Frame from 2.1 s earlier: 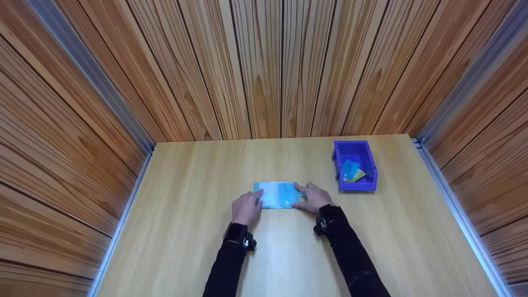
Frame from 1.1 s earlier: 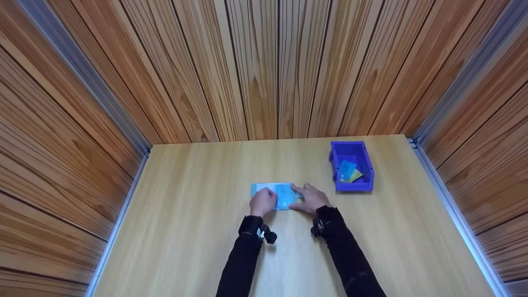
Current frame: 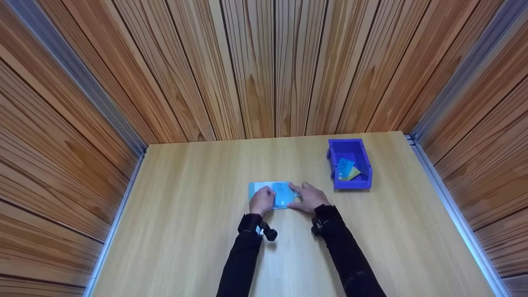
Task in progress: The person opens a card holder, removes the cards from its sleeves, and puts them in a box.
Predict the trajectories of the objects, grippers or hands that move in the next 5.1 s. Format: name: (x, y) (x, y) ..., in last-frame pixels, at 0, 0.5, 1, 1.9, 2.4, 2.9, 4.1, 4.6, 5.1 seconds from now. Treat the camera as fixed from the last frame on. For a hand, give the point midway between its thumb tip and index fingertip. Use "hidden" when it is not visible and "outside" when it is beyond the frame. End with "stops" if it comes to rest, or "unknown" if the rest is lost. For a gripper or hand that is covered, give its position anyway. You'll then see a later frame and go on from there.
blue card: (280, 195) (262, 194) (258, 194) (277, 188) (293, 180) (354, 157) (349, 170) stops
left hand: (278, 196) (260, 193) (254, 195) (272, 190) (264, 197) stops
right hand: (292, 196) (292, 196) (292, 195) (288, 188) (303, 179) (364, 159) (359, 175) (355, 168) (301, 184)

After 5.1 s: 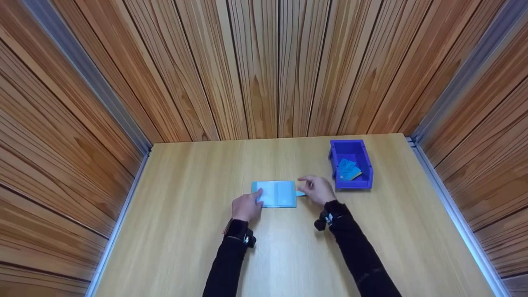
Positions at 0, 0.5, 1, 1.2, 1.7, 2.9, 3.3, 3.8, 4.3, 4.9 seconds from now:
left hand: (266, 196) (266, 196) (266, 195) (266, 196) (267, 184) (265, 194) (278, 194) (276, 192) (277, 195) (282, 196)
right hand: (302, 183) (292, 193) (288, 193) (285, 189) (281, 181) (293, 193) stops

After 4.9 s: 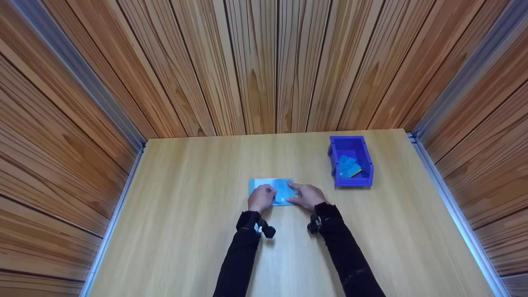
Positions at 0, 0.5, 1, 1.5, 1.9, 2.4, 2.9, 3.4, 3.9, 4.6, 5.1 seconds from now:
blue card: (280, 191) (274, 190) (260, 189) (265, 186) (278, 185) (291, 175) (350, 149) (358, 162) (350, 167) (346, 161) (346, 160)
left hand: (280, 193) (271, 192) (258, 191) (262, 188) (274, 189) (264, 193) stops
right hand: (292, 191) (292, 191) (292, 191) (291, 187) (289, 189) (301, 177) (358, 152) (368, 164) (361, 172) (360, 170) (348, 154)

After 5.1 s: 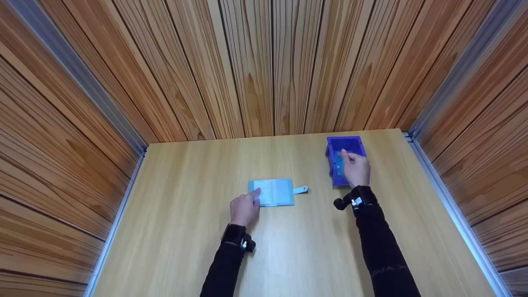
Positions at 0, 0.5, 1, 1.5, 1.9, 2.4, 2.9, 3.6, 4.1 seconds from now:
left hand: (263, 195) (263, 197) (263, 197) (264, 197) (274, 196) (286, 195) (286, 197) (286, 195) (276, 191)
right hand: (344, 154) (297, 185) (290, 193) stops

